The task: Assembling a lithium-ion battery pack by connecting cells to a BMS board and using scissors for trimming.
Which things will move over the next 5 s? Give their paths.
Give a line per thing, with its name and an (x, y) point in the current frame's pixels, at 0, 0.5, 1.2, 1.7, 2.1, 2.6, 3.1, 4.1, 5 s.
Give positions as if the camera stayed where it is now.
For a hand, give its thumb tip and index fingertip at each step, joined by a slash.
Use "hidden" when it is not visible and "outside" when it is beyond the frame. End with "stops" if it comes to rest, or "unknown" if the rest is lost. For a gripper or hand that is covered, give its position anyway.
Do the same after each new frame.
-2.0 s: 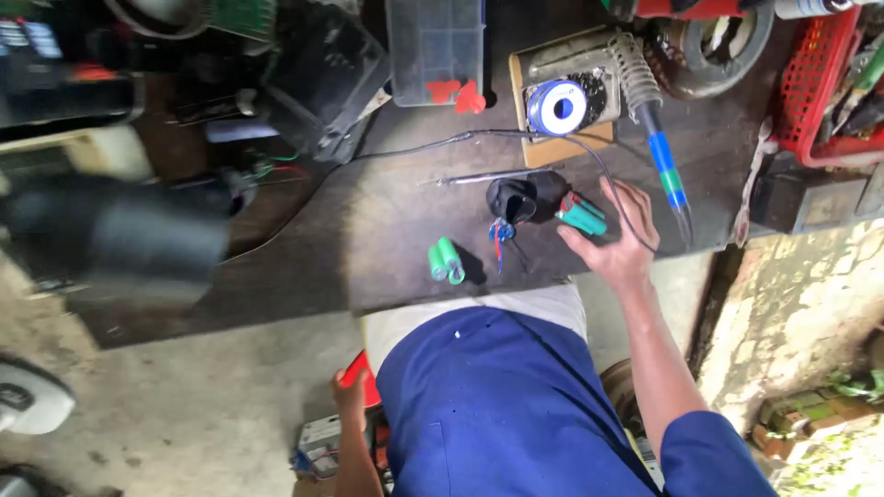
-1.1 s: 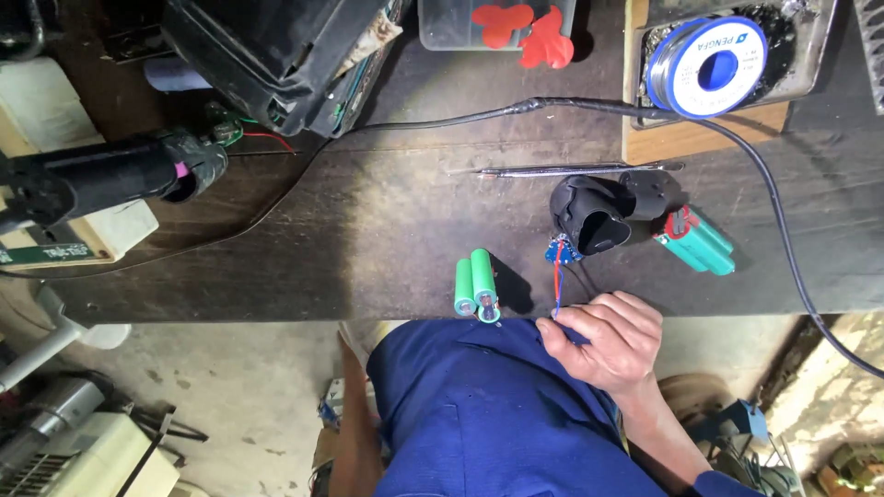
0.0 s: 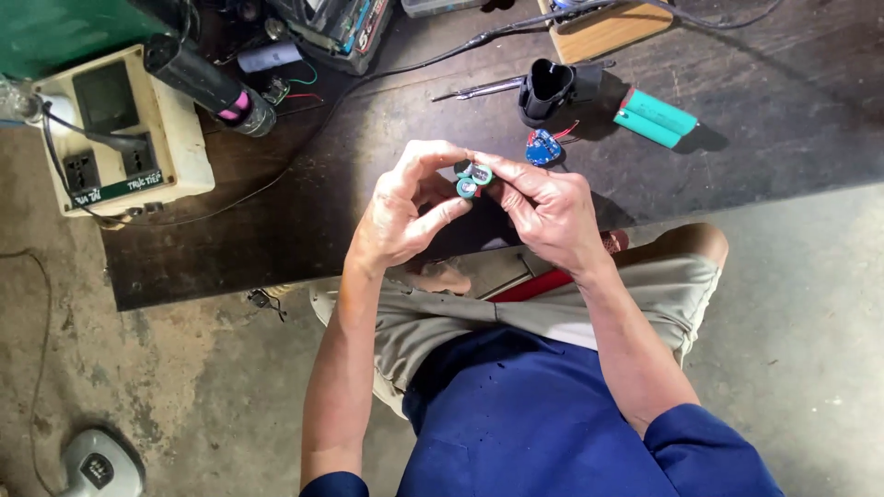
green three-cell battery bundle: (471, 179) (470, 181) (469, 181) (472, 184) (469, 180) (452, 177) (489, 194) (482, 178) (465, 190)
left hand: (467, 203)/(464, 148) (475, 204)/(474, 154) (478, 194)/(479, 153) (471, 194)/(469, 152) (470, 193)/(467, 149) (434, 180)/(438, 127) (461, 189)/(482, 162) (502, 202)/(484, 144) (490, 208)/(453, 145)
right hand: (486, 179)/(475, 159) (488, 188)/(489, 182) (487, 180)/(489, 175) (477, 182)/(481, 185) (474, 173)/(480, 191) (500, 217)/(525, 158) (507, 213)/(528, 165) (586, 221)/(613, 186) outside

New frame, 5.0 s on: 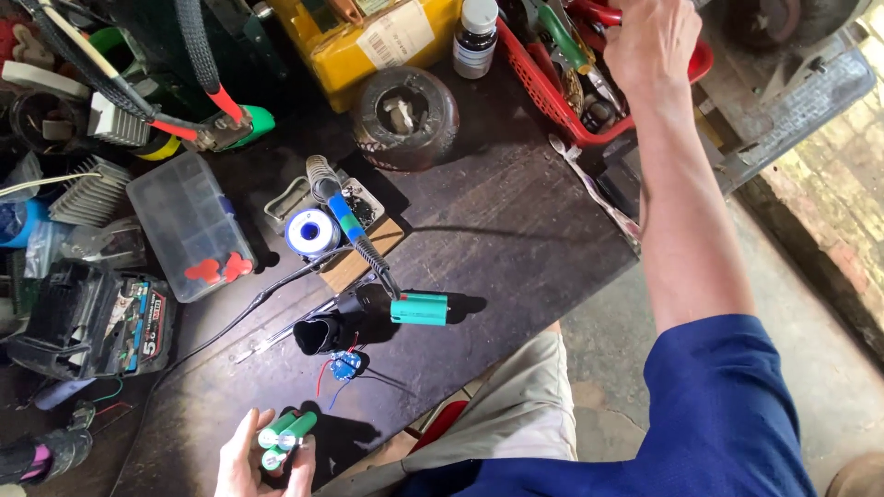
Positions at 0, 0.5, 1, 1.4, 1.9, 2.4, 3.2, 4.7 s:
red-handled long-blade shears: (594, 11) (612, 24) (638, 43) (672, 67) (563, 224) (562, 269) (615, 348) outside
orange loop-handled scissors: hidden (606, 19) (607, 56) (608, 92) (546, 272) (527, 314) hidden hidden
left hand: (312, 445)/(253, 409) (307, 438)/(248, 406) (310, 441)/(244, 411) outside (522, 278)/(531, 256) (509, 291)/(527, 286) unknown

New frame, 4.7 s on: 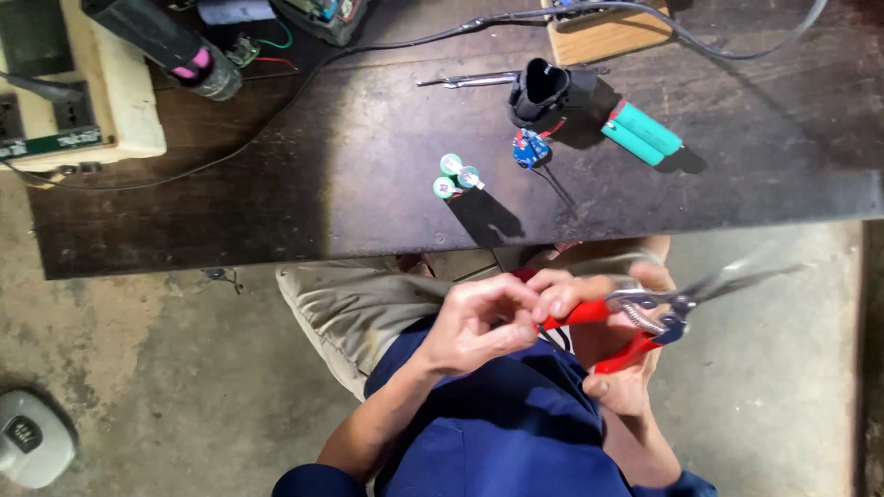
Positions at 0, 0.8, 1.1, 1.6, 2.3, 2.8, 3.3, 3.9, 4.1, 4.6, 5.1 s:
red-handled long-blade shears: (653, 312) (532, 293) (519, 285) (509, 283) (504, 283) stops
left hand: (531, 323)/(531, 308) (458, 190)/(446, 175) (457, 188)/(447, 172) (453, 192)/(448, 169) (456, 193)/(455, 172) (466, 194)/(459, 171) (467, 196)/(459, 171) (454, 196)/(455, 174) (456, 194)/(455, 173) (459, 195)/(455, 174) (470, 196)/(462, 172)
right hand: (590, 379)/(632, 282) (528, 327)/(532, 334) (506, 312)/(496, 281) (496, 307)/(490, 275) (491, 304)/(486, 276) (491, 299)/(486, 268) (493, 299)/(489, 266) (492, 308)/(500, 270) (492, 308)/(499, 273) (492, 308)/(506, 273) (490, 298)/(501, 275)

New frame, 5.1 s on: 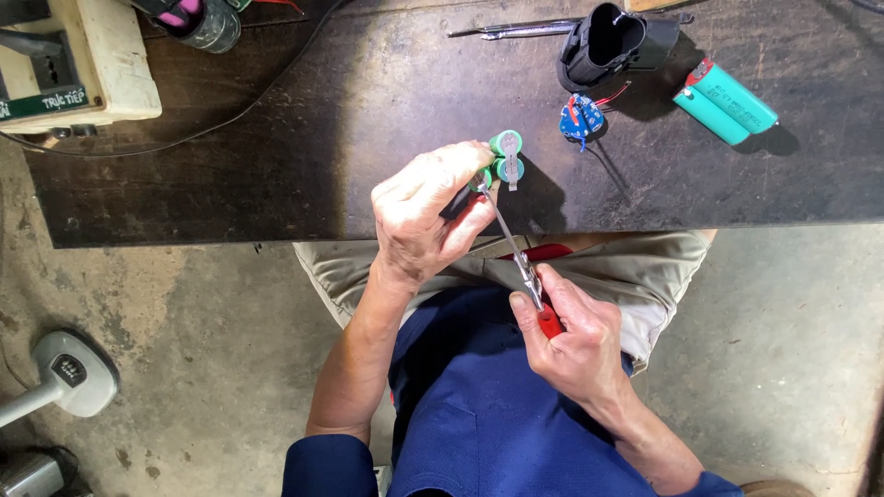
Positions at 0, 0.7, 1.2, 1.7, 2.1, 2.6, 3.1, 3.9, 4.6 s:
green three-cell battery bundle: (499, 160) (492, 160) (481, 158) (477, 169) (477, 169) (478, 171) (462, 158) (450, 158) (452, 162)
red-handled long-blade shears: (530, 277) (541, 273) (645, 271) (549, 187) (558, 182) (542, 212) (613, 248) (626, 247) (632, 259)
left hand: (504, 185)/(496, 157) (492, 181)/(484, 158) (484, 178)/(468, 157) (489, 192)/(476, 184) (488, 187)/(478, 183) (486, 189)/(479, 184) (475, 185)/(460, 177) (477, 197)/(455, 180) (485, 202)/(465, 183)
right hand: (518, 296)/(532, 270) (525, 286)/(546, 262) (535, 255)/(568, 235) (502, 207)/(521, 183) (492, 201)/(520, 173) (495, 202)/(514, 188) (565, 240)/(612, 196) (667, 259)/(648, 222) (690, 264)/(669, 231)

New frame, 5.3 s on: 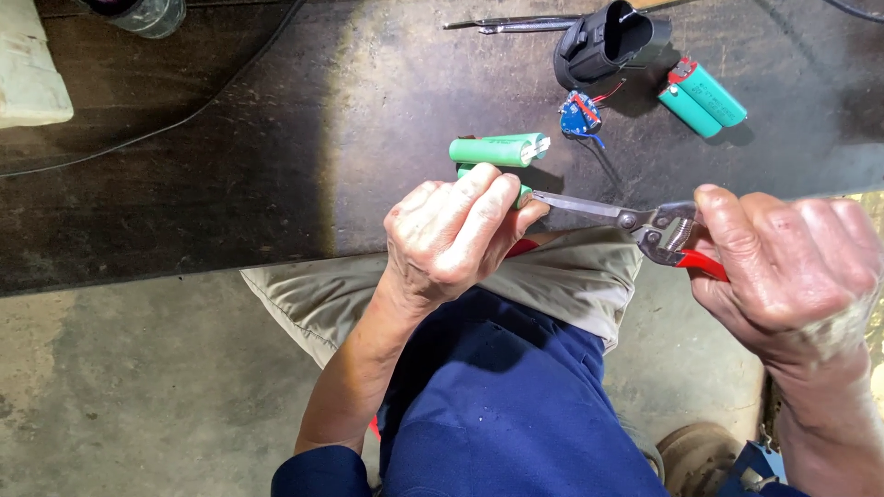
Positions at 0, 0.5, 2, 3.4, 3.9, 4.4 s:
green three-cell battery bundle: (497, 160) (499, 157) (499, 164) (516, 165) stops
red-handled long-blade shears: (660, 229) (656, 224) (607, 246) (593, 283) (601, 281) (607, 282)
left hand: (538, 205)/(510, 184) (540, 203)/(512, 181) (533, 203)/(511, 184) (529, 209)/(525, 188) stops
right hand: (746, 239)/(707, 190) (726, 233)/(698, 185) (635, 248)/(626, 233) (560, 307)/(553, 293) (562, 304)/(555, 293) (564, 301)/(560, 292)

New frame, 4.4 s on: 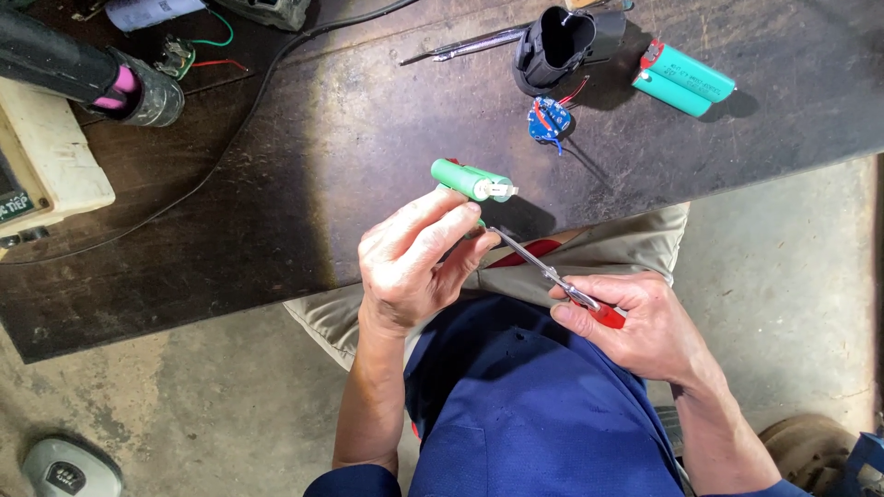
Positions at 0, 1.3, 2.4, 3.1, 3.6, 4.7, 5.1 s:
green three-cell battery bundle: (470, 188) (448, 183) (446, 191) (447, 188) (443, 188) (449, 188) (451, 186)
red-handled long-blade shears: (572, 291) (861, 66) outside outside outside hidden hidden
left hand: (487, 231)/(480, 212) (454, 230)/(416, 184) (458, 223)/(452, 159) (455, 217)/(453, 159) (455, 217)/(452, 158) stops
right hand: (557, 309)/(553, 299) (799, 92)/outside (472, 203)/(472, 198) (476, 183)/(473, 189) (466, 183)/(471, 190) (476, 171)/(481, 179) (481, 174)/(484, 176)

